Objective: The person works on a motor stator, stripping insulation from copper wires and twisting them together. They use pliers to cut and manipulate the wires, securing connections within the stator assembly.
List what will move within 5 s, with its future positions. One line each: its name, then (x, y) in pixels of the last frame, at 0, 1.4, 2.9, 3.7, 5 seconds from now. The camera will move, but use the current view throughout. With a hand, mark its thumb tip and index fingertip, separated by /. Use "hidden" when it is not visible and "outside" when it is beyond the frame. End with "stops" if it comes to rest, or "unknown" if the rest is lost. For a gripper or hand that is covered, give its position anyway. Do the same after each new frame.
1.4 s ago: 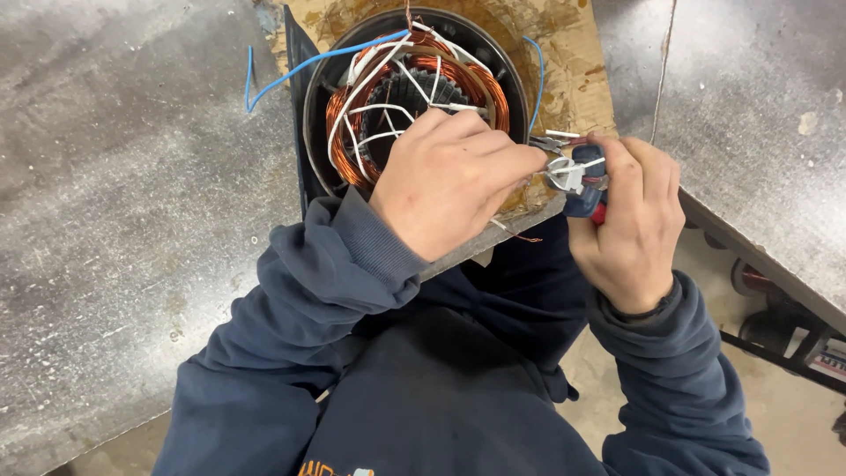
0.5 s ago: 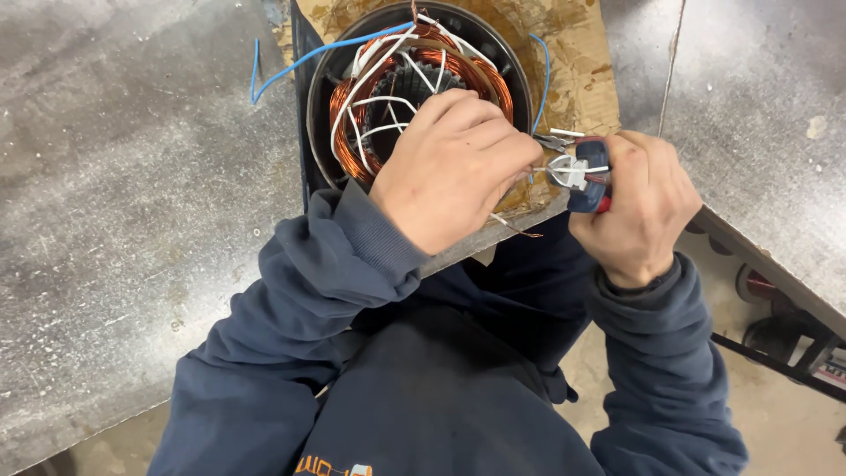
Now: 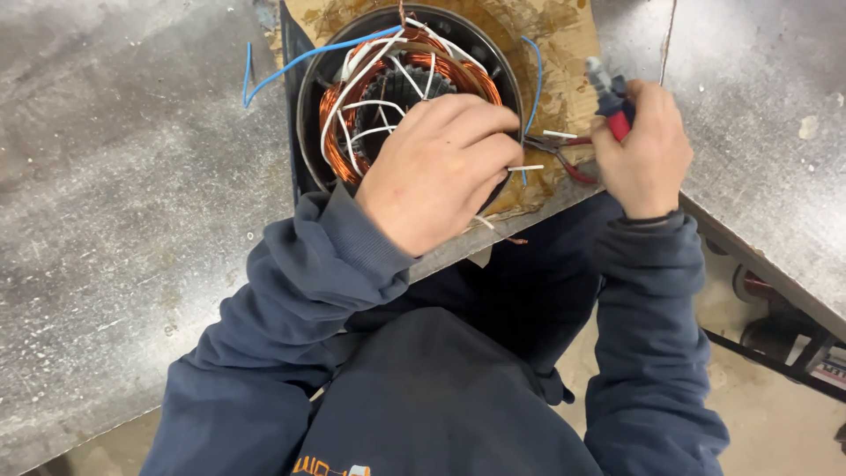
thin white-sleeved copper lead: (524, 168) (508, 169) (525, 172) (514, 172) (500, 171)
left hand: (502, 172)/(512, 157) (485, 169)/(505, 141) (511, 174)/(508, 165) (508, 171)/(518, 163) (479, 204)/(499, 189)
right hand: (610, 126)/(631, 93) (513, 171)/(526, 156) (501, 176)/(512, 169) (496, 178)/(512, 164) (499, 178)/(503, 163)

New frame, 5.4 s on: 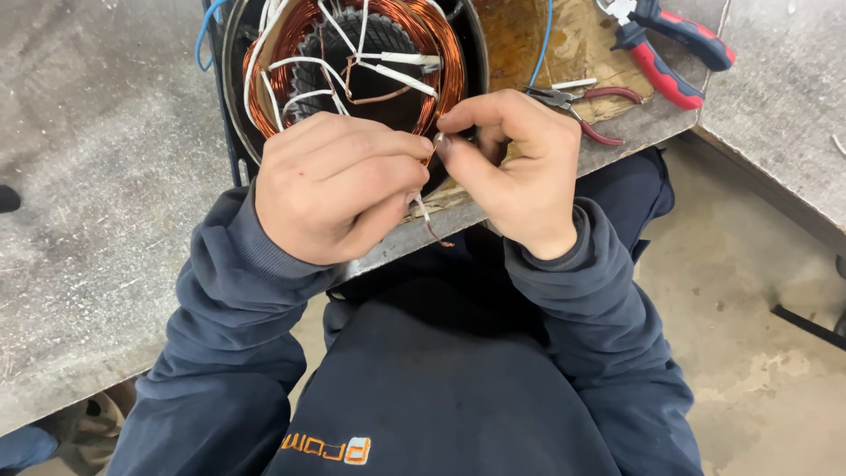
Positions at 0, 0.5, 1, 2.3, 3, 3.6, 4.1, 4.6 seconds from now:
thin white-sleeved copper lead: (438, 139) (454, 136) (469, 122) hidden hidden hidden hidden hidden
white-sleeved lead with twisted copper tip: (427, 218) (427, 218) (427, 218) (415, 174) (434, 139) (432, 144) (430, 135) (433, 137)
left hand: (406, 183)/(417, 167) (439, 138)/(438, 125) (413, 204)/(432, 178) (422, 188)/(409, 151) (404, 176)/(408, 162) (405, 175)/(406, 158) (401, 171)/(410, 147) (405, 173)/(419, 145)
right hand: (452, 140)/(456, 123) (449, 151)/(460, 141) (463, 137)/(474, 116) (419, 189)/(422, 148) (466, 125)/(475, 117) (450, 133)/(462, 112) (452, 126)/(466, 117) (453, 137)/(449, 119)

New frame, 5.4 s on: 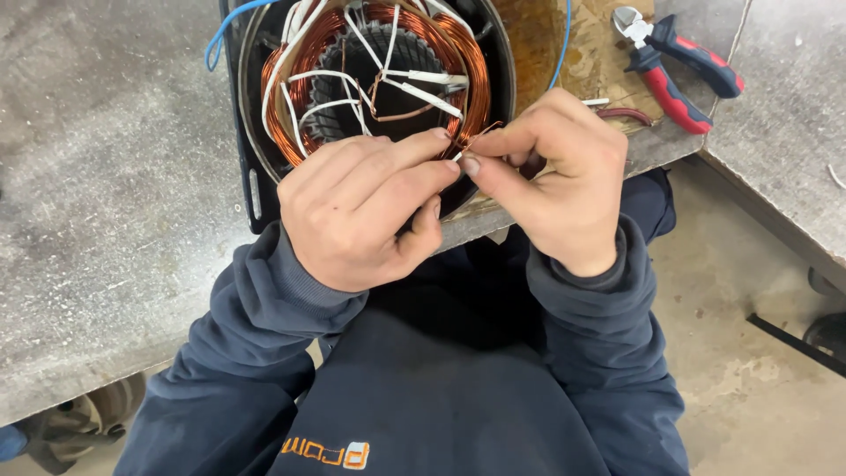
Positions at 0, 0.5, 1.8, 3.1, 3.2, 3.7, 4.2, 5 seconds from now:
white-sleeved lead with twisted copper tip: (461, 155) (463, 152) (463, 152) (477, 155) (481, 157) (492, 161) (487, 163) (483, 161)
left hand: (429, 186)/(443, 160) (427, 183)/(446, 155) (430, 185)/(450, 153) (447, 189)/(470, 152) (452, 189)/(475, 153) (461, 188)/(488, 156) (459, 193)/(483, 159) (455, 190)/(477, 159)
right hand: (478, 156)/(485, 140) (479, 153)/(486, 143) (477, 159)/(483, 143) (489, 162)/(496, 145) (491, 165)/(498, 148) (501, 174)/(503, 153) (497, 176)/(500, 153) (494, 173)/(508, 143)

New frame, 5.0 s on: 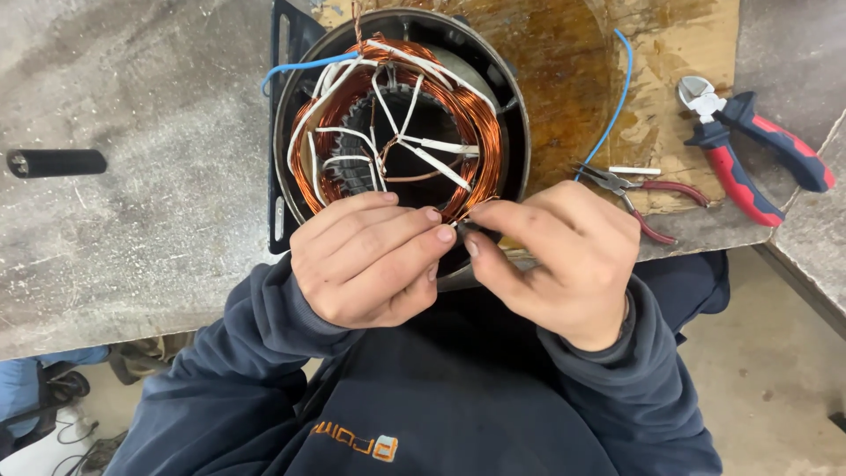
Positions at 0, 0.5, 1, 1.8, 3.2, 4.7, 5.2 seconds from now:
right hand: (474, 233)/(485, 209) (474, 232)/(467, 217) (472, 229)/(470, 216) (476, 224)/(482, 216) stops

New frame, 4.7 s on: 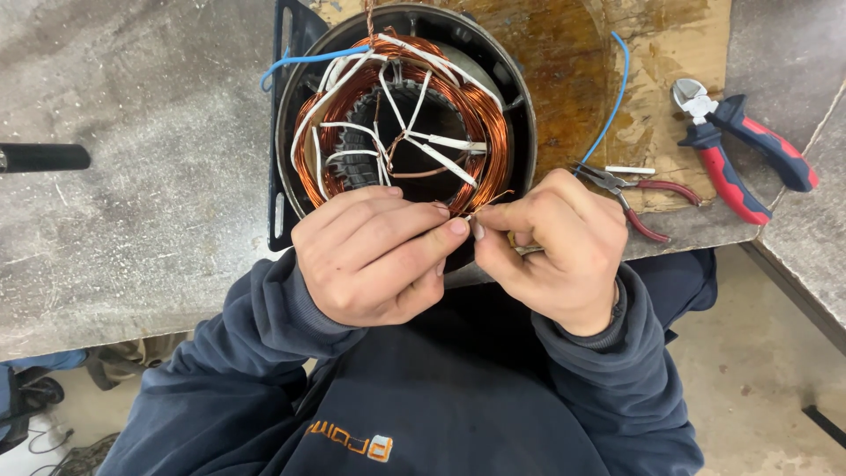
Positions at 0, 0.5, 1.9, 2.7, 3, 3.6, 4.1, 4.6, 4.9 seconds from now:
red and blue diagonal cutters: (730, 141) (730, 141) (730, 141) (730, 141) (730, 141) (730, 141) (730, 141) (700, 93) (784, 102)
white-sleeved lead with twisted copper tip: (469, 217) (470, 217) (446, 231) (424, 287) (405, 296) (429, 299) (449, 301) (459, 297) (456, 294)
left hand: (440, 241)/(460, 217) (438, 242)/(458, 218) (428, 251)/(437, 243) (412, 286)/(413, 277) (409, 276)/(413, 274) (414, 276)/(415, 265) (432, 266)/(436, 256) (443, 290)/(460, 272) (435, 280)/(469, 269)
right hand: (483, 218)/(492, 211) (483, 217)/(492, 210) (470, 223)/(474, 201) (411, 296)/(428, 289) (389, 312)/(396, 310) (361, 358)/(406, 304) (529, 463)/(533, 410) (667, 128)/(728, 60) (727, 123)/(784, 85)

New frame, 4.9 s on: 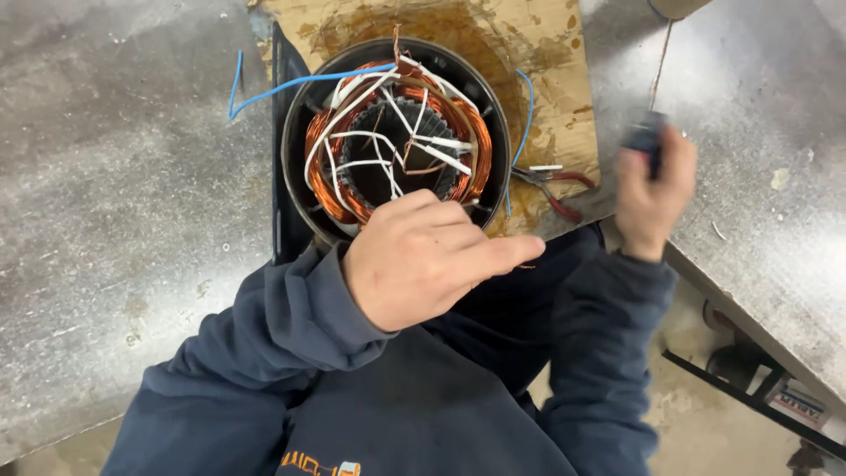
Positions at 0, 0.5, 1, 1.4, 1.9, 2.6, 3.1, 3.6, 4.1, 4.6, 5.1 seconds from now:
red and blue diagonal cutters: (642, 143) (584, 278) (548, 284) (498, 274) (508, 251) (493, 246) (477, 241) (477, 241) (477, 241) (477, 241) hidden
white-sleeved lead with twisted copper tip: (521, 267) (492, 272) (499, 266) (489, 272) (477, 279) (455, 267) (479, 272) (490, 276) (490, 269) (508, 258) (495, 273)
left hand: (492, 262)/(537, 242) (482, 274)/(505, 253) (467, 277)/(517, 241) (454, 279)/(506, 225) (450, 272)/(491, 243) (460, 281)/(495, 221) (474, 283)/(482, 243) (464, 272)/(465, 264) (464, 268)/(474, 255) (466, 265)/(489, 239) (470, 276)/(481, 258)
right hand: (614, 155)/(642, 132) (531, 268)/(548, 254) (510, 279)/(517, 268) (479, 274)/(499, 232) (490, 280)/(504, 243) (449, 266)/(466, 246) (487, 296)/(498, 257) (508, 303)/(502, 262) (523, 289)/(512, 255) (638, 278)/(605, 262) (486, 239)/(496, 213)

